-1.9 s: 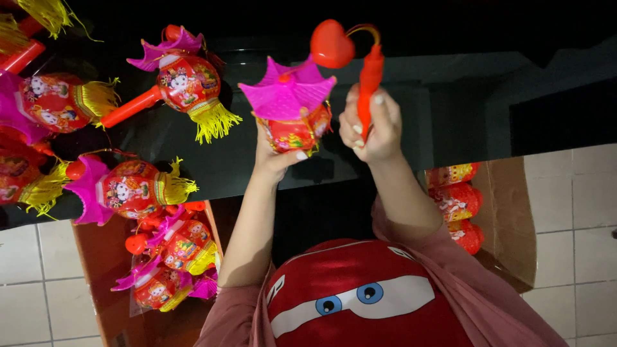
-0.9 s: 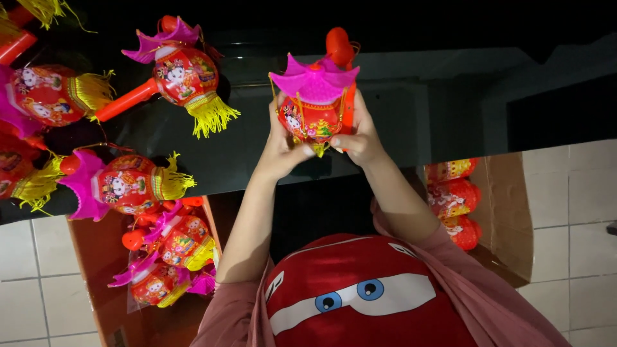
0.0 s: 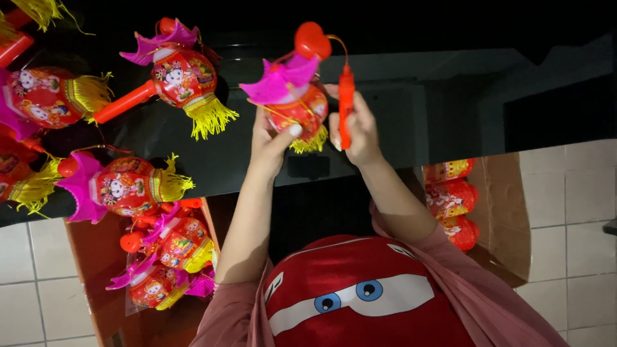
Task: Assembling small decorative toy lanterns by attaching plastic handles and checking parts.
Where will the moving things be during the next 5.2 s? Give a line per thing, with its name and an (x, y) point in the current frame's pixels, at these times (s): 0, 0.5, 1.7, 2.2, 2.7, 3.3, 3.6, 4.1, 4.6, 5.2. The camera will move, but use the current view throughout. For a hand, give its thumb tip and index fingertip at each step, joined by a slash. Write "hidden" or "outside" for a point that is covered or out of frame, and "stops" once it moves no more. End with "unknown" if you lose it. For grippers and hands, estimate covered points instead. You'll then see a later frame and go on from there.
red toy lantern with pink roof: (292, 101) (291, 105) (295, 103) (300, 103) (280, 99) (281, 99) (273, 95) (243, 90) stops
red plastic handle tube: (345, 106) (356, 102) (361, 115) (365, 113) (346, 104) (350, 108) (354, 109) (347, 94) stops
left hand: (299, 129)/(279, 95) (296, 128)/(278, 92) (311, 142)/(280, 98) (286, 131)/(278, 92) (264, 101)/(258, 91) (351, 137)/(326, 100) (346, 91)/(353, 80) (316, 76)/(327, 67) stops
right hand: (354, 116)/(334, 90) (363, 98)/(342, 87) (371, 111)/(338, 113) (381, 109)/(342, 108) (353, 97)/(330, 85) (359, 100)/(339, 89) (367, 124)/(365, 94) (367, 116)/(374, 102) (379, 112)/(372, 100) (370, 114)/(365, 117)

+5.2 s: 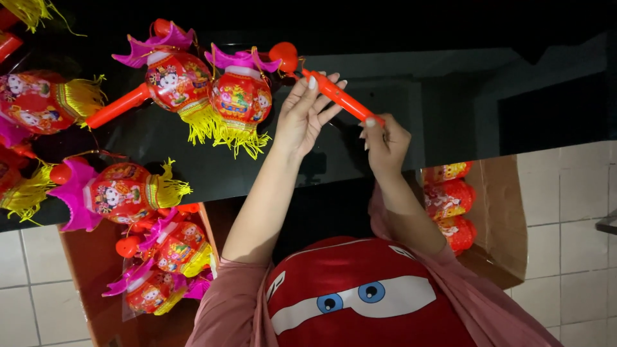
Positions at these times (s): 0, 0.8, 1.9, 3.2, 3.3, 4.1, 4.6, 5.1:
red plastic handle tube: (347, 101) (345, 109) (339, 114) (374, 96) (352, 116) (326, 102) (362, 87) (377, 54)
blue and white battery: hidden hidden (313, 84) (295, 79) (294, 79) (292, 82) (335, 78) (341, 43)
blue and white battery: hidden hidden hidden (310, 103) (313, 104) hidden hidden (356, 58)
left hand: (313, 80)/(325, 72) (310, 81)/(323, 75) (300, 75)/(311, 71) (301, 77)/(319, 77) (303, 72)/(321, 71) (297, 79)/(304, 63) (301, 75)/(311, 72) (306, 77)/(315, 63)
right hand: (369, 120)/(364, 122) (352, 131)/(364, 118) (344, 132)/(355, 121) (395, 41)/(384, 49) (318, 105)/(330, 86) (306, 95)/(310, 85) (346, 85)/(351, 75) (360, 50)/(382, 20)

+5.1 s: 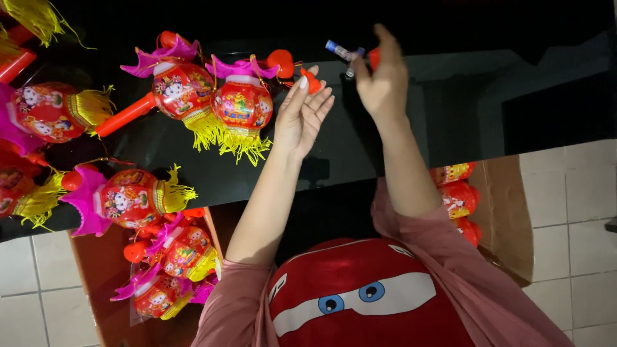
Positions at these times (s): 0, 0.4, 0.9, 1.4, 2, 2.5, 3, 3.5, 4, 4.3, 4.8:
red plastic handle tube: (375, 60) (370, 111) (342, 113) (345, 109) (341, 109) (338, 109) (339, 109) (340, 111) (344, 110) (333, 107) (343, 110)
left hand: (305, 83)/(315, 70) (307, 85)/(317, 86) (306, 83)/(315, 77) (313, 86)/(318, 74) (313, 87)/(317, 75) (311, 87)/(313, 73) (315, 90)/(318, 75) stops
right hand: (358, 56)/(378, 26) (417, 105)/(398, 83) (343, 131)/(353, 117) (355, 126)/(361, 116) (355, 125)/(359, 126) (351, 128)/(356, 129) (368, 114)/(365, 146) (352, 129)/(354, 135) (358, 127)/(362, 119) (356, 127)/(360, 145) (353, 126)/(360, 123)

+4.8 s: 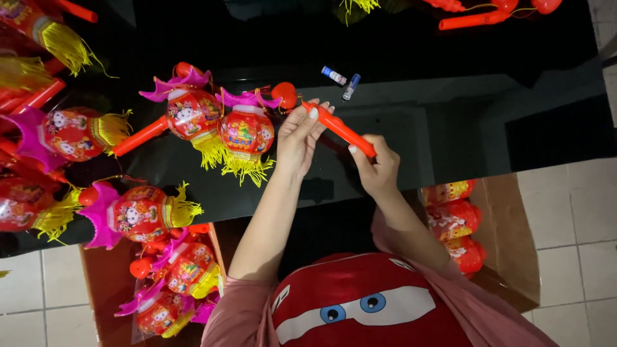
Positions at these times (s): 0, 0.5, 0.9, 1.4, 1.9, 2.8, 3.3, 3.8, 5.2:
right hand: (352, 145)/(358, 143) (369, 139)/(362, 167) (352, 153)/(360, 149) (350, 153)/(362, 147) (355, 150)/(366, 144) (348, 152)/(357, 147) (359, 142)/(360, 163) (351, 148)/(352, 151) (348, 153)/(352, 148)

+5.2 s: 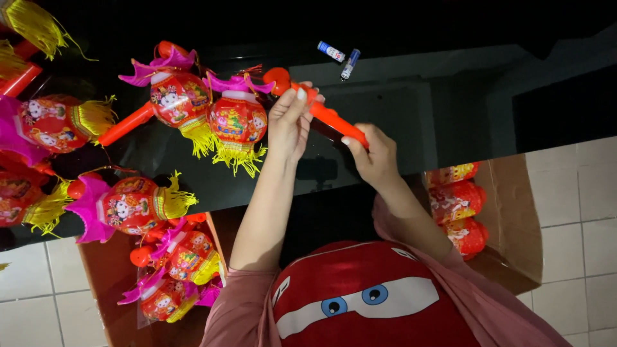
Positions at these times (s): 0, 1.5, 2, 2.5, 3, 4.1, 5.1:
red toy lantern with pink roof: (237, 118) (237, 118) (237, 118) (237, 118) (237, 118) (237, 115) (212, 237)
red plastic handle tube: (337, 122) (339, 118) (335, 115) (342, 120) (342, 121) (352, 114) (247, 207)
left hand: (303, 93)/(307, 82) (317, 97)/(318, 82) (315, 98)/(315, 81) (316, 97)/(317, 81) (323, 100)/(322, 84) (337, 126)/(330, 107) (217, 274)/(188, 261)
right hand: (346, 138)/(351, 132) (357, 137)/(360, 138) (358, 133)/(357, 136) (342, 137)/(362, 123) (336, 136)/(354, 116) (355, 125)/(358, 115) (251, 226)/(238, 213)

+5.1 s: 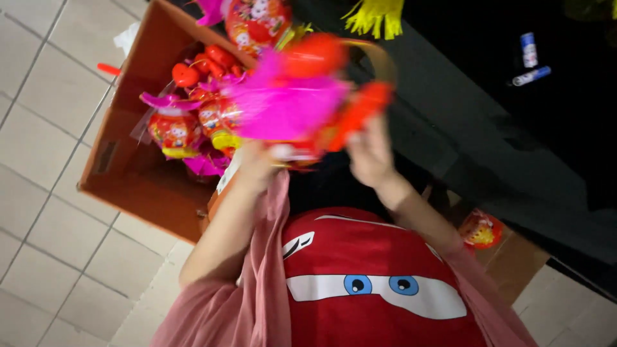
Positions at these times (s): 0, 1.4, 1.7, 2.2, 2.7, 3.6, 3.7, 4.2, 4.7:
red toy lantern with pink roof: (287, 114) (207, 164) stops
red plastic handle tube: (359, 116) (225, 153) stops
red toy lantern with pink roof: hidden outside outside outside (611, 13) (471, 61) (467, 62) (456, 70) (447, 48)
red plastic handle tube: outside outside outside (466, 6) outside outside outside (463, 1) outside
left hand: (291, 146)/(274, 112) (398, 92)/(399, 45) (455, 28)/outside outside outside outside outside outside outside
right hand: (359, 134)/(360, 113) outside (578, 38)/outside (605, 26)/outside outside (499, 43)/(490, 32) (493, 61)/(490, 35) (488, 49)/(491, 42) (502, 62)/(494, 69)

